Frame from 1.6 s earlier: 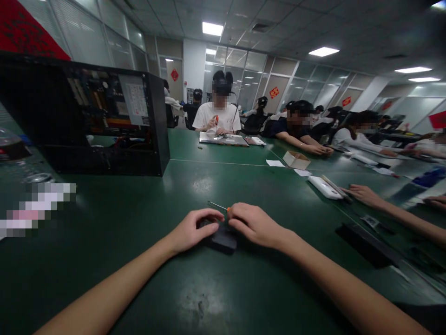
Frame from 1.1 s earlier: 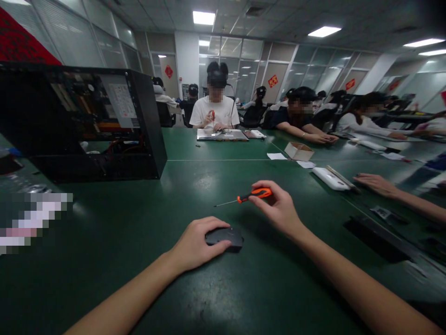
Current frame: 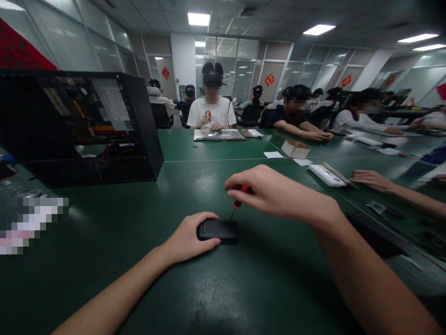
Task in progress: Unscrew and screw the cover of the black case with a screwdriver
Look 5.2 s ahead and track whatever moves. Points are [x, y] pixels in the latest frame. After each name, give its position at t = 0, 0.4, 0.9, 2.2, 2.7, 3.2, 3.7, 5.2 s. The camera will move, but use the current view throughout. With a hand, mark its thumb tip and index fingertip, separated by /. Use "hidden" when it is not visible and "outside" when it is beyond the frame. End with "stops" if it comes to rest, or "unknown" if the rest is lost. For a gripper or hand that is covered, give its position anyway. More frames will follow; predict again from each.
orange and black screwdriver: [238, 202] [235, 201] [226, 211] [227, 215] [247, 217] [260, 211] [244, 223] [230, 215]
black case with green circuit board: [219, 234] [218, 236] [218, 235] [219, 235] [218, 237] [218, 236] [218, 235] [209, 231]
flat black case cover: [219, 228] [218, 228] [218, 227] [218, 228] [219, 230] [219, 228] [219, 227] [208, 224]
left hand: [218, 241]/[219, 220] [215, 243]/[217, 223] [216, 244]/[217, 224] [215, 242]/[217, 223] [222, 243]/[222, 224] [221, 240]/[222, 224] [221, 239]/[223, 223] [215, 230]/[214, 217]
right hand: [233, 196]/[228, 196] [236, 198]/[226, 196] [228, 209]/[220, 210] [231, 220]/[217, 218] [246, 204]/[259, 210] [260, 197]/[269, 207] [239, 219]/[247, 225] [233, 219]/[229, 215]

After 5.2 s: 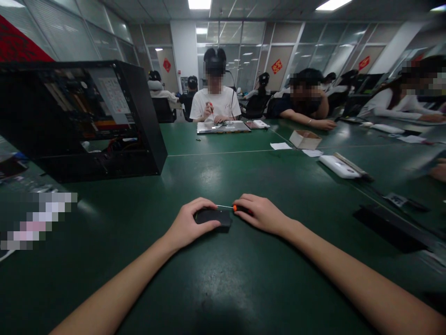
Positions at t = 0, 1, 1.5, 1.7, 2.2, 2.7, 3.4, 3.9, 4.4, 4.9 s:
black case with green circuit board: [213, 224] [213, 224] [209, 221] [209, 221] [264, 179] [327, 185] [325, 188] stops
flat black case cover: [213, 217] [212, 216] [201, 197] [189, 195] [195, 194] [210, 201] [233, 205] [327, 180] [321, 181] [323, 180]
left hand: [219, 223]/[218, 210] [219, 224]/[218, 208] [204, 199]/[201, 194] [187, 184]/[195, 190] [197, 188]/[199, 186] [208, 210]/[209, 192] [213, 219]/[218, 201] [214, 216]/[220, 207] stops
right hand: [237, 212]/[233, 208] [240, 212]/[231, 207] [234, 211]/[227, 207] [227, 214]/[220, 202] [264, 187]/[264, 174] [322, 185]/[333, 180] [247, 210]/[233, 203] [333, 182]/[334, 178] [327, 182]/[325, 179] [329, 183]/[325, 180]

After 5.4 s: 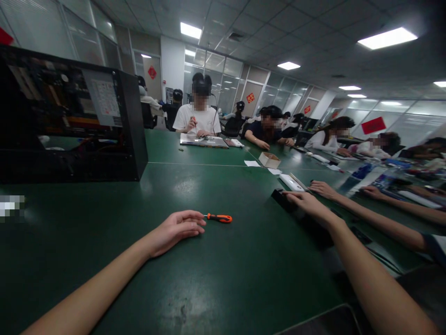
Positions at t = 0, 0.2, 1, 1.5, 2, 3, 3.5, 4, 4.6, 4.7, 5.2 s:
orange and black screwdriver: [211, 217] [211, 217] [211, 217] [211, 217] [211, 217] [213, 212] [219, 203] [213, 200] [211, 204] [211, 209] [207, 212]
black case with green circuit board: [315, 229] [315, 229] [315, 229] [315, 229] [300, 229] [201, 232] [204, 230] stops
flat black case cover: [315, 223] [315, 223] [315, 223] [315, 223] [301, 223] [202, 226] stops
left hand: [200, 226]/[204, 218] [200, 225]/[204, 219] [200, 224]/[204, 220] [198, 221]/[201, 216] [184, 205]/[186, 203] [202, 242]/[207, 225] [205, 239]/[208, 225] [203, 240]/[208, 225] [202, 243]/[206, 224] [202, 243]/[205, 226] [202, 243]/[204, 229]
right hand: [288, 196]/[284, 196] [291, 183]/[293, 192] [302, 195]/[303, 201] [286, 205]/[286, 195] [306, 234]/[303, 218] [219, 213]/[218, 211] [218, 201]/[217, 203] [212, 200]/[210, 202] [214, 200]/[211, 206] [212, 202]/[209, 208] [206, 205]/[204, 211]

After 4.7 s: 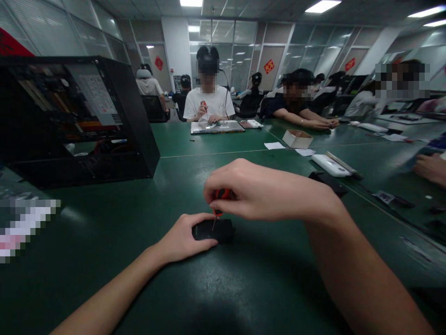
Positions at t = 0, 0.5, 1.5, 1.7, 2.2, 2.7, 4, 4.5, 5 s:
orange and black screwdriver: [219, 210] [215, 214] [211, 214] [212, 214] [216, 214] [230, 223] [247, 215] [245, 210] [248, 206]
left hand: [216, 243]/[218, 223] [216, 242]/[218, 227] [217, 241]/[216, 229] [218, 241]/[216, 230] [217, 241]/[217, 225] [213, 241]/[218, 223] [210, 237]/[213, 220] stops
right hand: [218, 204]/[216, 211] [212, 208]/[210, 214] [205, 211]/[197, 216] [210, 218]/[202, 220] [219, 213]/[206, 217] [236, 218]/[241, 217] [238, 204]/[248, 211] [240, 197]/[249, 203] [244, 196]/[254, 203]

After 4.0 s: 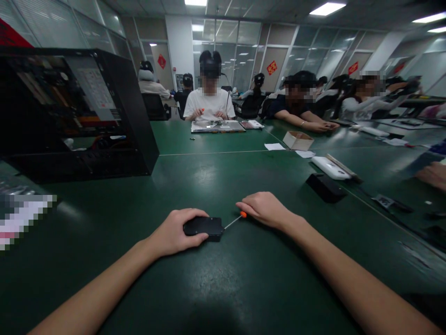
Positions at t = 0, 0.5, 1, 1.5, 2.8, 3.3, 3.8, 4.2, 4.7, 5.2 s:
orange and black screwdriver: [243, 215] [243, 211] [246, 206] [242, 205] [222, 219] [217, 219] [218, 218] [218, 216] [211, 217] [211, 215]
left hand: [205, 236]/[209, 219] [206, 233]/[209, 220] [205, 236]/[208, 220] [202, 227]/[205, 213] [205, 231]/[207, 215] stops
right hand: [234, 203]/[245, 211] [237, 197]/[246, 203] [241, 196]/[250, 203] [242, 195]/[253, 206] [225, 222]/[227, 217] [224, 222]/[225, 215] [229, 215]/[226, 210] [230, 215]/[226, 209] [225, 219]/[221, 214] [222, 225]/[217, 218]

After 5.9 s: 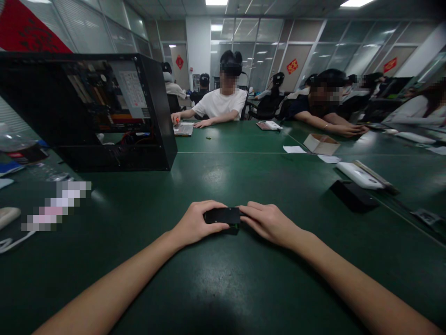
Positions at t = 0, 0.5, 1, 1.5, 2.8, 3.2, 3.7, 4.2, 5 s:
orange and black screwdriver: [240, 207] [236, 208] [237, 207] [238, 208] [227, 239] stops
black case with green circuit board: [223, 225] [223, 227] [221, 224] [222, 225] [262, 236] [403, 240] [408, 244] stops
flat black case cover: [222, 216] [222, 217] [219, 214] [221, 216] [207, 191] [220, 204] [234, 221] [372, 227] [394, 227]
left hand: [229, 227]/[229, 210] [230, 229]/[229, 210] [222, 226]/[220, 210] [224, 228]/[222, 211] [204, 187]/[208, 205] [225, 211]/[224, 212] [231, 224]/[231, 225] [232, 224]/[234, 226] [233, 225]/[235, 229]
right hand: [244, 219]/[236, 212] [243, 214]/[234, 209] [245, 215]/[235, 205] [242, 214]/[234, 211] [272, 244]/[262, 215] [401, 242]/[402, 225] [249, 204]/[235, 200] [357, 227]/[343, 211] [405, 236]/[396, 221]

